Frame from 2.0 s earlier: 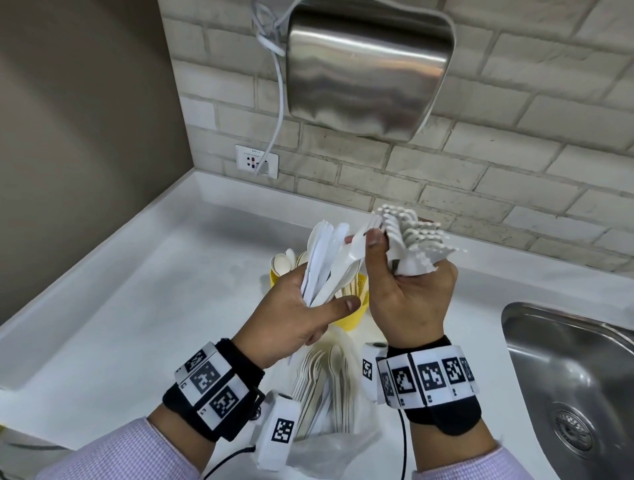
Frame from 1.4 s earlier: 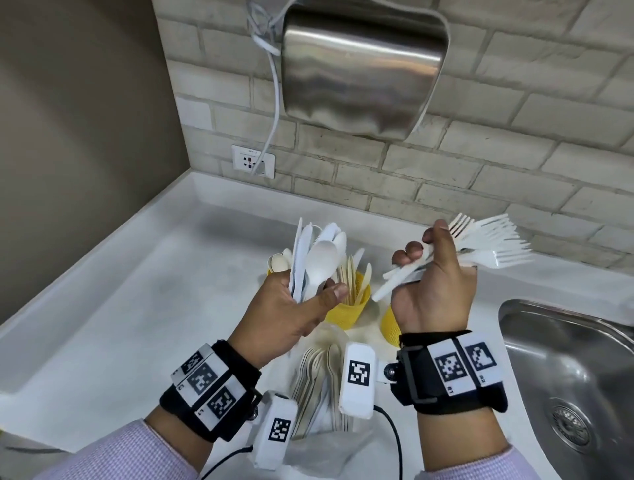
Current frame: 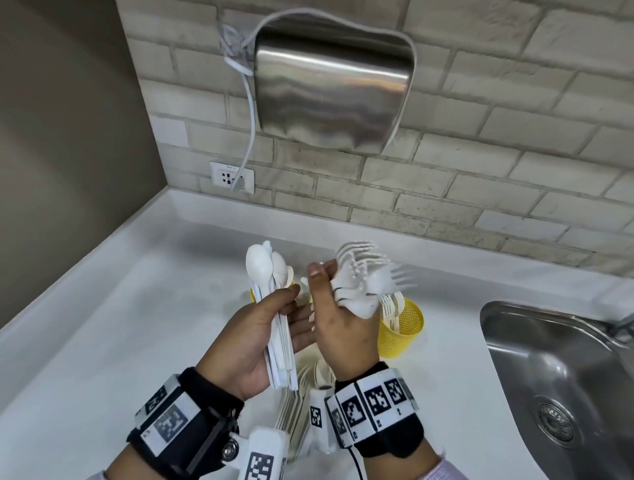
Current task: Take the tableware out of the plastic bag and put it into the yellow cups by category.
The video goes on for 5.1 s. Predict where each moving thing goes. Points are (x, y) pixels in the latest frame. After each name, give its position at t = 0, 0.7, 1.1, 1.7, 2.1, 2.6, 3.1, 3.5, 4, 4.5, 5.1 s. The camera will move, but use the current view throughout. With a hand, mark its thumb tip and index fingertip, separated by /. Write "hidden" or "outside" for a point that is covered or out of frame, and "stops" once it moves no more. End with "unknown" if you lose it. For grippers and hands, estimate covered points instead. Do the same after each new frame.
bunch of white plastic forks: (361, 279) (455, 284) (473, 294) (413, 307) (399, 315) stops
bunch of mixed white plastic cutlery: (271, 307) (234, 283) (245, 283) (272, 290) (289, 293) (302, 280) (302, 285) (305, 300) (307, 299) (302, 297) (315, 296)
bunch of white plastic knives: hidden hidden hidden hidden hidden hidden hidden hidden hidden (332, 282) (432, 244)
left hand: (304, 288)/(320, 295) (264, 269)/(269, 280) (273, 274)/(267, 293) (300, 285)/(296, 302) (314, 296)/(308, 321) (321, 289)/(306, 319) (326, 301)/(313, 321) (324, 304)/(324, 283) (326, 308)/(326, 289) (317, 305)/(314, 316) (316, 311)/(305, 286)
right hand: (310, 270)/(310, 270) (408, 261)/(409, 262) (438, 274)/(436, 293) (400, 298)/(416, 302) (408, 289)/(431, 276) (402, 269)/(402, 249) (325, 284)/(322, 260) (340, 296)/(336, 277) (349, 273)/(351, 266) (335, 278)/(338, 273) (414, 234)/(409, 239)

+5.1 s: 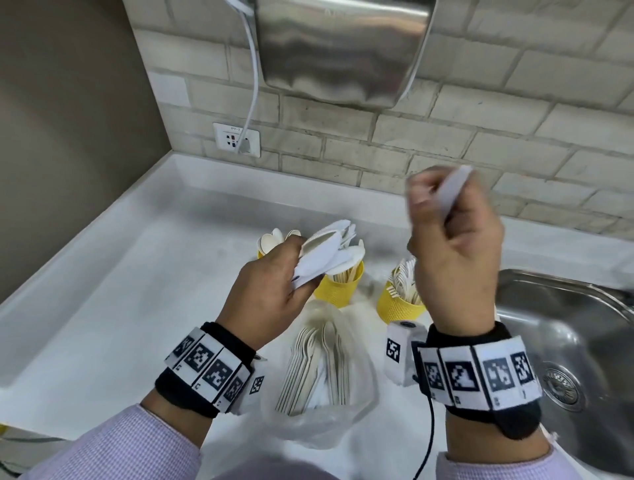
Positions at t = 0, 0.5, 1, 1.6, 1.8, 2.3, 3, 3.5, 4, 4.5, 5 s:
bunch of mixed white plastic cutlery: (322, 255) (322, 260) (318, 262) (318, 258) (319, 258) (321, 256) (319, 250) (322, 261) (309, 247) (311, 248) (317, 254)
bunch of white plastic knives: (449, 194) (386, 230) (377, 225) (388, 215) (403, 209) (390, 212) (405, 196) (407, 200) (505, 197) (385, 216) (412, 215)
left hand: (322, 269)/(312, 245) (310, 278)/(309, 252) (306, 276)/(308, 248) (306, 278)/(311, 250) (306, 276)/(312, 251) (320, 276)/(321, 224) (323, 270)/(330, 216) (317, 273)/(328, 243) (317, 261)/(323, 234) (326, 262)/(333, 234) (332, 269)/(341, 246)
right hand: (428, 183)/(424, 190) (359, 233)/(348, 228) (357, 226)/(364, 236) (352, 216)/(350, 203) (364, 200)/(365, 216) (354, 204)/(352, 220) (380, 186)/(379, 203) (398, 183)/(372, 209) (533, 177)/(486, 191) (352, 221)/(350, 213) (366, 214)/(368, 220)

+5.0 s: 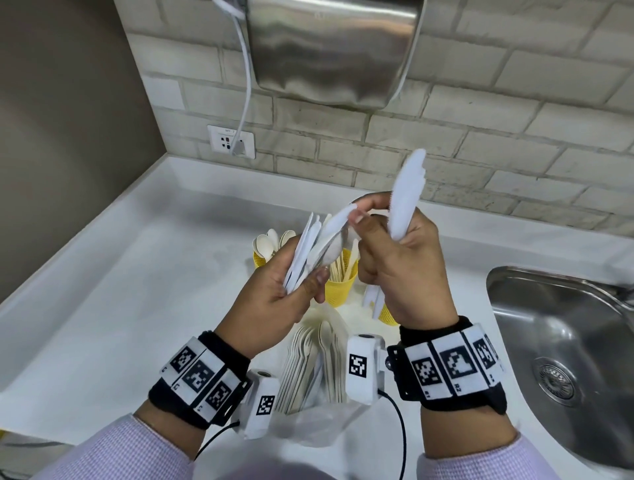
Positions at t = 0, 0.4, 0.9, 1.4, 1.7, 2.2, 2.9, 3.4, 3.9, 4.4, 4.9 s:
bunch of white plastic knives: (402, 213) (416, 206) (433, 207) (464, 209) (500, 225) (421, 196) (370, 215) (387, 206) (454, 214) (386, 197) (372, 192)
left hand: (324, 267)/(334, 244) (323, 267)/(329, 249) (324, 271)/(331, 267) (322, 269)/(325, 267) (321, 267)/(322, 269) (325, 270)/(316, 290) (319, 274)/(313, 287) (324, 276)/(336, 280) (318, 273)/(321, 281) (310, 267)/(296, 278) (302, 261)/(291, 250)
right hand: (357, 213)/(359, 218) (371, 205)/(382, 205) (388, 201)/(394, 224) (448, 190)/(425, 205) (522, 206)/(501, 204) (403, 188)/(383, 204) (347, 231)/(342, 244) (355, 219)/(351, 230) (468, 186)/(445, 195) (344, 216)/(348, 224) (334, 222)/(333, 230)

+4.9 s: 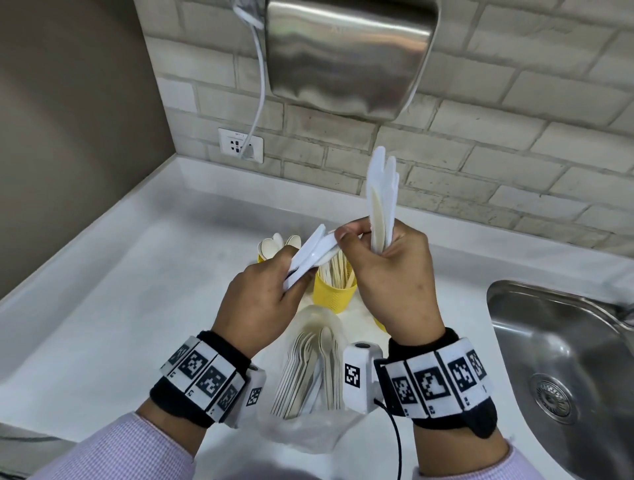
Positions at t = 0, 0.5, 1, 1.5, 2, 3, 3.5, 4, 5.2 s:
bunch of mixed white plastic cutlery: (309, 257) (308, 258) (308, 255) (310, 254) (315, 254) (284, 265) (310, 249) (316, 244) (323, 250)
bunch of white plastic knives: (382, 203) (390, 198) (387, 197) (398, 198) (438, 197) (354, 245) (365, 205) (385, 204) (456, 222)
left hand: (309, 267)/(298, 255) (310, 268)/(300, 261) (310, 267)/(303, 259) (312, 270)/(302, 271) (318, 273)/(304, 281) (296, 240)/(320, 259) (318, 262)/(299, 256) (318, 262)/(301, 257) (319, 268)/(302, 258)
right hand: (343, 230)/(342, 238) (347, 218)/(350, 239) (351, 213)/(349, 223) (370, 205)/(368, 213) (411, 195)/(398, 207) (317, 232)/(311, 278) (334, 221)/(339, 223) (345, 220)/(349, 219) (447, 200)/(435, 203)

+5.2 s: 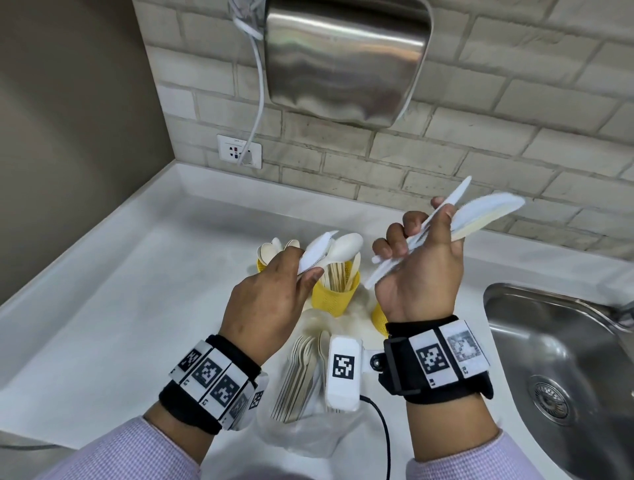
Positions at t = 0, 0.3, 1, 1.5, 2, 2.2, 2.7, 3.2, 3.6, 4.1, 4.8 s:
bunch of mixed white plastic cutlery: (322, 253) (315, 254) (319, 255) (317, 255) (306, 243) (315, 245) (313, 260) (326, 281) (337, 283) (295, 255) (298, 251)
bunch of white plastic knives: (451, 226) (405, 208) (385, 213) (412, 220) (458, 255) (474, 262) (571, 228) outside (521, 261) (519, 254) (389, 236)
left hand: (319, 271)/(302, 262) (320, 270)/(301, 261) (323, 272)/(304, 264) (316, 269)/(303, 274) (309, 257)/(304, 274) (306, 254)/(316, 274) (315, 265)/(323, 267) (349, 258)/(352, 273) (354, 262)/(355, 287) (312, 257)/(321, 263) (313, 252)/(310, 263)
right hand: (442, 204)/(430, 207) (356, 215)/(358, 233) (346, 226)/(350, 240) (363, 221)/(358, 235) (457, 230)/(446, 225) (461, 213)/(453, 231) (424, 196)/(408, 248) (370, 230)/(368, 270) (394, 256)/(390, 282) (433, 244)/(421, 252) (338, 247)/(345, 264)

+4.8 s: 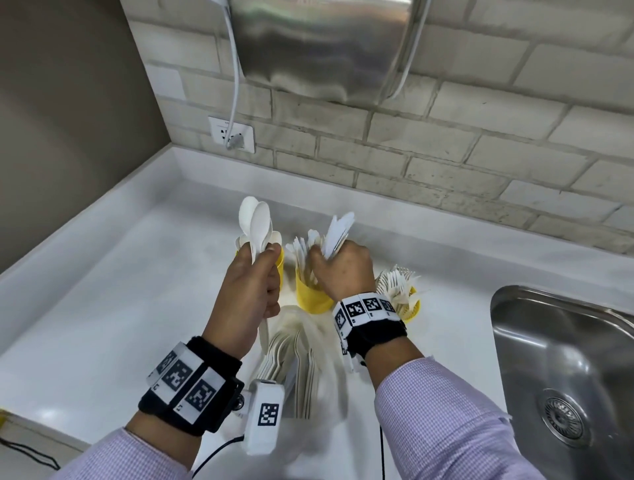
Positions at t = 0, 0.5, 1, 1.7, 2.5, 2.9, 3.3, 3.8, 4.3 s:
bunch of mixed white plastic cutlery: (258, 247) (267, 245) (279, 244) (293, 260) (300, 261) (299, 262) (325, 254) (326, 262) (316, 257)
bunch of white plastic knives: (335, 240) (316, 257) stops
few white plastic spoons: hidden hidden hidden (310, 253) (333, 245) (434, 225) (350, 271) (346, 278) (437, 234)
left hand: (276, 249)/(270, 261) (280, 245)/(277, 256) (281, 243)/(299, 243) (295, 254)/(322, 309) (312, 267)/(341, 275) (296, 254)/(316, 267) (316, 261)/(336, 269) (318, 261)/(332, 286) (306, 265)/(329, 269)
right hand: (316, 242)/(323, 260) (307, 242)/(326, 223) (324, 224)/(316, 210) (314, 233)/(320, 209) (355, 208)/(351, 206) (462, 185)/(453, 184) (352, 233)/(338, 219) (343, 241)/(333, 236) (464, 201)/(465, 199)

